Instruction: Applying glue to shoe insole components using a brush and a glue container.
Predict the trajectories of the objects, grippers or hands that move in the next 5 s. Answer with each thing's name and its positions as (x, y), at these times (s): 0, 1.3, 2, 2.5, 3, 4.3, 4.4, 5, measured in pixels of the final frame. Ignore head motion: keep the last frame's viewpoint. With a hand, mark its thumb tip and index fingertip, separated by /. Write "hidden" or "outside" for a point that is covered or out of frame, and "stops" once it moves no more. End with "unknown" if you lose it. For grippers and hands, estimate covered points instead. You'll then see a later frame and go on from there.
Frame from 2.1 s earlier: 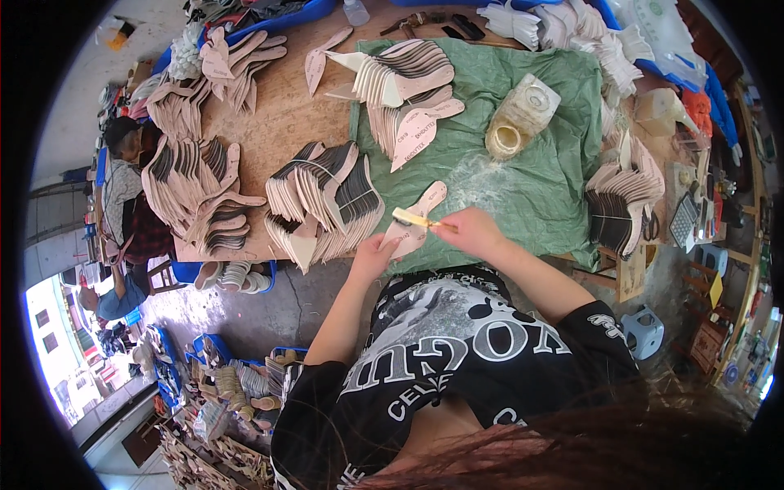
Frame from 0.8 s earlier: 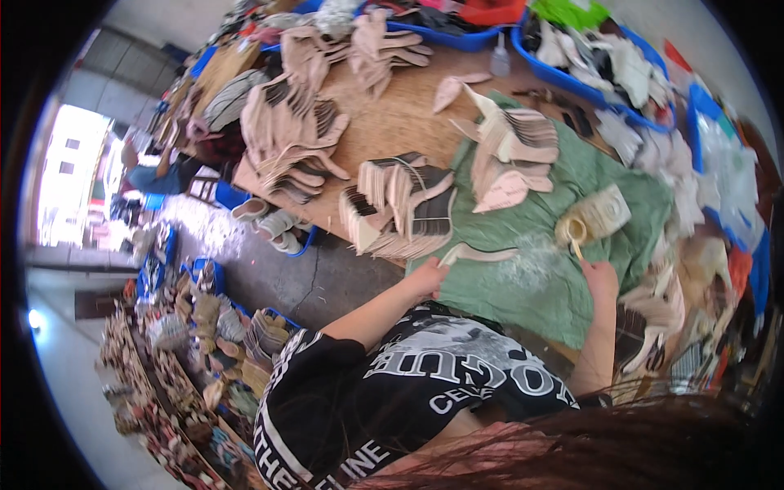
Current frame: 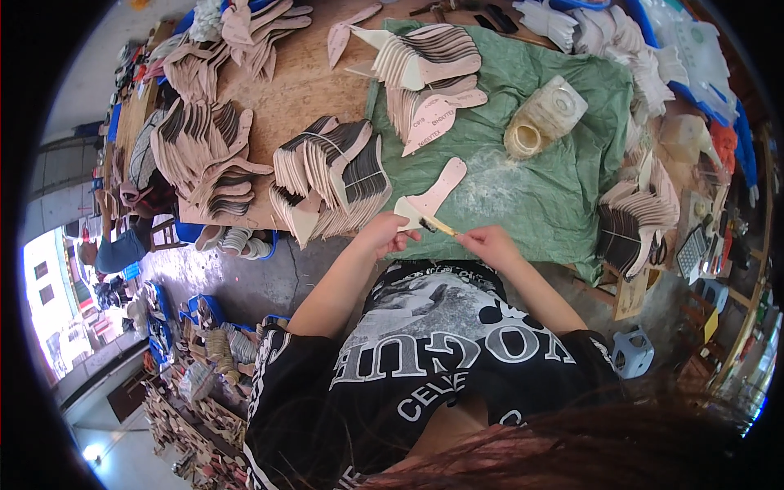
yellow glue brush: (441, 227) (432, 203) (408, 203) (469, 192) (467, 169) (507, 184) (506, 177) (539, 158)
pink pointed shoe insole: (429, 200) (427, 203) (424, 198) (425, 204) (421, 201) (345, 26) stops
left hand: (407, 222)/(415, 222) (402, 224)/(408, 226) (404, 225)/(407, 220) (397, 228)/(402, 225) (394, 228)/(400, 220) (337, 31)/(326, 15) (345, 14)/outside (417, 69)/(417, 65)
right hand: (465, 236)/(471, 241) (450, 212)/(460, 213) (431, 216)/(438, 225) (480, 204)/(488, 217) (472, 181)/(482, 192) (517, 205)/(522, 216) (518, 202)/(522, 213) (549, 178)/(555, 191)

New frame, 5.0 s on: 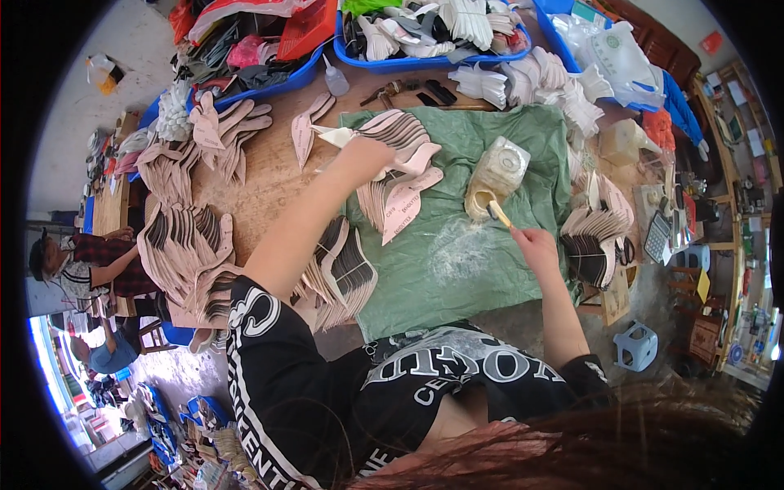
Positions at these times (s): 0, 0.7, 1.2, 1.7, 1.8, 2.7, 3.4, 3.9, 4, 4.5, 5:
yellow glue brush: (502, 217) (498, 209) (451, 254) (428, 267) (436, 263) (406, 287) (494, 204) (497, 211) (495, 211) (422, 290) (440, 264)
pink pointed shoe insole: (405, 164) (390, 283) (401, 274) (397, 274) (396, 274) (407, 283) (397, 273) (391, 258) (401, 263) (406, 274) (406, 276)
left hand: (385, 162)/(384, 158) (374, 326)/(374, 293) (395, 284)/(400, 281) (391, 285)/(396, 287) (389, 286)/(393, 288) (400, 301)/(395, 309) (392, 300)/(368, 274) (377, 281)/(372, 278) (376, 285)/(373, 280) (386, 289)/(392, 288) (384, 292)/(389, 291)
right hand: (515, 232)/(522, 241) (505, 214)/(518, 220) (472, 270)/(479, 275) (446, 281)/(453, 283) (449, 276)/(458, 281) (427, 297)/(441, 296) (501, 208)/(514, 208) (505, 216)/(519, 224) (506, 219)/(520, 228) (440, 303)/(453, 305) (453, 275)/(464, 279)

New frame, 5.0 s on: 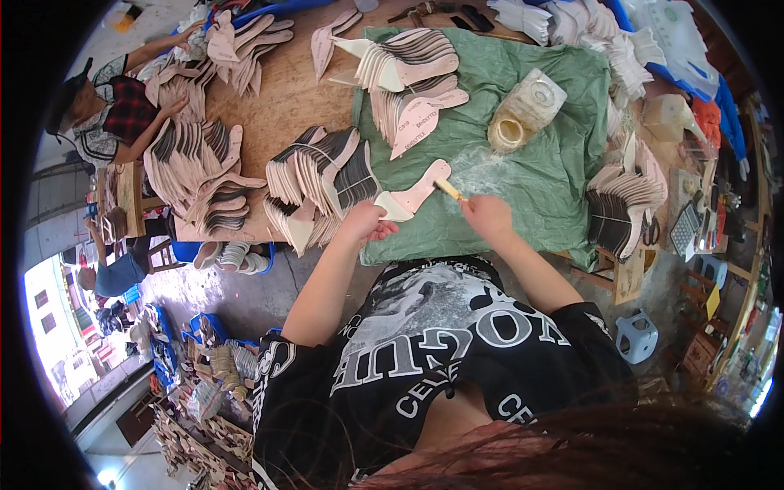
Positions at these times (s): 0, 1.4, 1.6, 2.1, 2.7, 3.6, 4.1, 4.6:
yellow glue brush: (451, 191) (439, 179) (449, 171) (434, 212) (417, 200) (406, 196) (479, 159) (505, 175)
pink pointed shoe insole: (412, 197) (412, 201) (409, 202) (410, 203) (413, 201) (412, 194) (313, 154) (314, 36)
left hand: (385, 212)/(392, 212) (389, 224)/(395, 217) (384, 225)/(392, 218) (383, 222)/(387, 220) (388, 222)/(392, 219) (386, 220)/(393, 213) (266, 192)/(276, 181) (308, 54)/(304, 45)
right hand: (463, 205)/(474, 212) (454, 194)/(461, 202) (462, 186)/(472, 195) (454, 222)/(464, 227) (433, 219)/(444, 225) (423, 209)/(433, 215) (497, 183)/(494, 189) (515, 201)/(511, 208)

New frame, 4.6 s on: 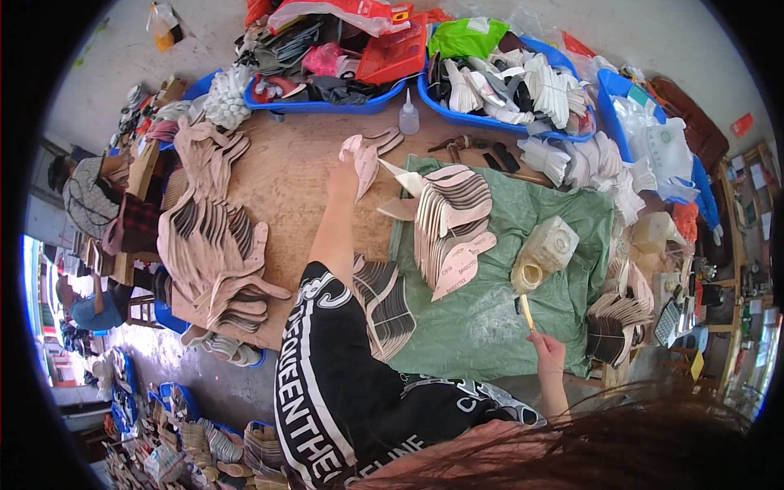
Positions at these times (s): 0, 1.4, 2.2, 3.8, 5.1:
yellow glue brush: (527, 314) (534, 277) (537, 281) (447, 337) (533, 278)
pink pointed shoe insole: (456, 217) (421, 325) (437, 336) (426, 344) (417, 328)
left hand: (349, 168)/(345, 155) (398, 344)/(402, 324) (428, 345)/(429, 342) (412, 360)/(409, 360) (394, 351)/(389, 335)
right hand: (536, 336)/(530, 341) (542, 281)/(549, 287) (544, 292)/(549, 302) (465, 350)/(475, 353) (543, 290)/(549, 299)

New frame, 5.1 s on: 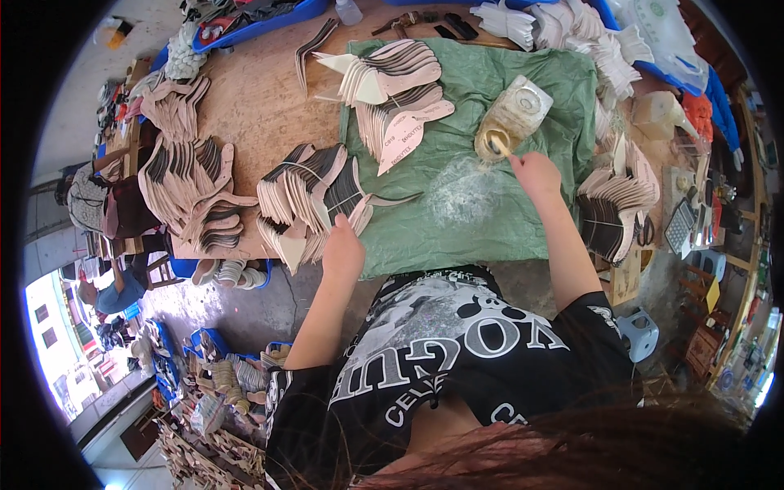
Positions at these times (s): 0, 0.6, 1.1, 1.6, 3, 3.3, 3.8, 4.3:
yellow glue brush: (502, 147) (433, 214) (433, 208) (439, 181) (418, 231) (425, 235) (485, 184) (493, 162)
pink pointed shoe insole: (368, 208) (396, 218) (398, 219) (398, 220) (398, 220) (401, 219) (356, 201) (251, 95)
left hand: (346, 236)/(340, 219) (376, 242)/(383, 238) (373, 241)/(381, 240) (372, 243)/(379, 241) (380, 247)/(384, 241) (381, 242)/(383, 237) (321, 231)/(326, 228) (243, 131)/(248, 124)
right hand: (514, 161)/(525, 172) (453, 223)/(464, 231) (448, 223)/(462, 227) (449, 190)/(462, 193) (435, 240)/(448, 245) (441, 246)/(455, 250) (497, 204)/(497, 213) (507, 187)/(502, 197)

